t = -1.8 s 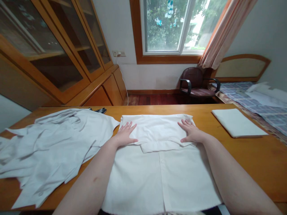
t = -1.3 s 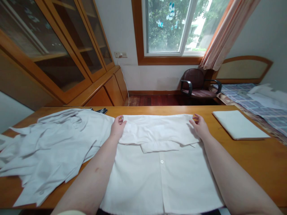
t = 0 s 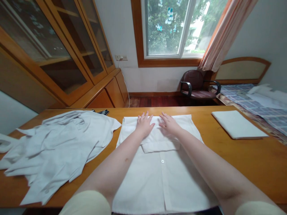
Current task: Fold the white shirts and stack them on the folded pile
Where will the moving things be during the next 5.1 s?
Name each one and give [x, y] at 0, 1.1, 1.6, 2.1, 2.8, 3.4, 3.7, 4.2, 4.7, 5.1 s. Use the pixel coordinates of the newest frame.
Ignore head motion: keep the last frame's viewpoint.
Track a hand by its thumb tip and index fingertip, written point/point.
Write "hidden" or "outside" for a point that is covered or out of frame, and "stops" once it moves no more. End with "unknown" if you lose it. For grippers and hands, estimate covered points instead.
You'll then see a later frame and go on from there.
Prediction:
left hand: [153, 124]/[151, 116] [135, 119]/[130, 115] [123, 126]/[123, 129] [125, 130]/[124, 130] [124, 131]/[123, 128] [124, 132]/[124, 130] [144, 143]/[146, 143] [148, 142]/[150, 143] [146, 137]/[148, 132] [139, 135]/[137, 127]
right hand: [161, 125]/[160, 117] [181, 118]/[181, 114] [195, 124]/[196, 126] [195, 124]/[196, 128] [196, 126]/[197, 127] [193, 126]/[194, 124] [176, 147]/[176, 143] [177, 140]/[176, 142] [170, 137]/[168, 129] [176, 132]/[177, 124]

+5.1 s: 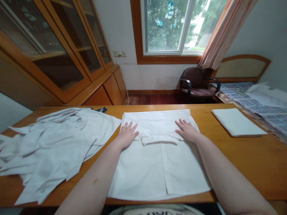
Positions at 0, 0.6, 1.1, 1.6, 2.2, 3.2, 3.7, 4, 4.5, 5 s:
white button-up shirt: [161, 148] [161, 148] [161, 148] [161, 148] [163, 139] [165, 134] stops
left hand: [138, 132]/[136, 125] [134, 138]/[130, 123] [136, 127]/[132, 120] [146, 116]/[145, 111] [149, 110]/[148, 110] [146, 129]/[150, 126] [145, 142]/[150, 140] [147, 147]/[150, 145] [147, 147]/[150, 144] [179, 171]/[176, 151]

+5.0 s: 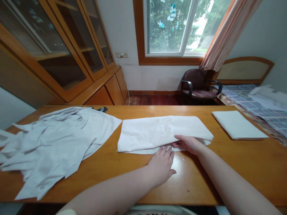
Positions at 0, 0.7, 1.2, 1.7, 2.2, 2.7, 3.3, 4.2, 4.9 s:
left hand: [177, 172]/[175, 152] [176, 170]/[175, 155] [164, 151]/[166, 150] [163, 152]/[164, 153] [161, 152]/[166, 152] [165, 153]/[164, 151] [124, 148]/[120, 147] [121, 138]/[117, 134] [126, 121]/[126, 119]
right hand: [175, 136]/[172, 141] [174, 146]/[180, 155] [174, 147]/[182, 158] unknown

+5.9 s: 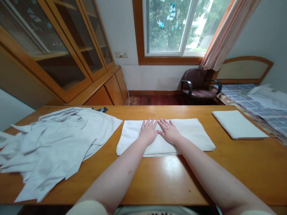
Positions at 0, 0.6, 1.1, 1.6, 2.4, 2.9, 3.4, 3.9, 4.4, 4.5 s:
left hand: [158, 131]/[157, 121] [155, 133]/[148, 120] [137, 127]/[130, 120] [152, 136]/[152, 127] [138, 146]/[134, 133] [133, 143]/[131, 132] [126, 142]/[121, 134] [123, 143]/[123, 138] [136, 144]/[133, 140] [137, 143]/[134, 141]
right hand: [157, 132]/[158, 121] [166, 128]/[169, 119] [183, 124]/[188, 118] [165, 132]/[166, 124] [185, 140]/[187, 129] [185, 136]/[187, 127] [156, 143]/[158, 130] unknown

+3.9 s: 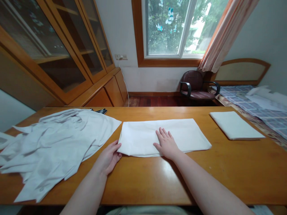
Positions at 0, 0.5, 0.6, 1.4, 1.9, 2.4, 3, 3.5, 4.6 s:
white button-up shirt: [162, 137] [161, 137] [162, 137] [171, 134] [170, 136] [168, 136] [161, 135] [159, 134] [157, 131]
left hand: [122, 144]/[122, 139] [135, 145]/[131, 141] [135, 144]/[132, 142] [161, 150]/[164, 136] [140, 125]/[138, 119] [145, 137]/[146, 132] [146, 142]/[139, 145] [145, 138]/[143, 143] [144, 136]/[147, 128]

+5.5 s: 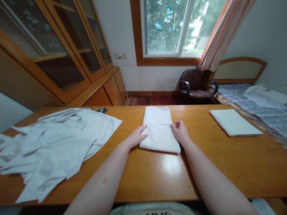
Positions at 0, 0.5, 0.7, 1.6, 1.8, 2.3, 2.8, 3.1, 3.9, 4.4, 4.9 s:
left hand: [147, 136]/[147, 125] [146, 137]/[144, 126] [145, 137]/[149, 127] [141, 132]/[142, 130] [146, 137]/[146, 127] [148, 144]/[148, 139] [153, 141]/[154, 135] [151, 144]/[151, 142] [149, 137]/[147, 138] [154, 140]/[154, 128] [155, 140]/[155, 129]
right hand: [172, 125]/[174, 124] [171, 127]/[172, 128] [171, 128]/[172, 129] [160, 135]/[161, 126] [162, 133]/[163, 125] [163, 133]/[164, 125] [173, 126]/[177, 127] [174, 126]/[176, 128] [174, 125]/[175, 127] [173, 126]/[173, 128] [175, 127]/[176, 125]

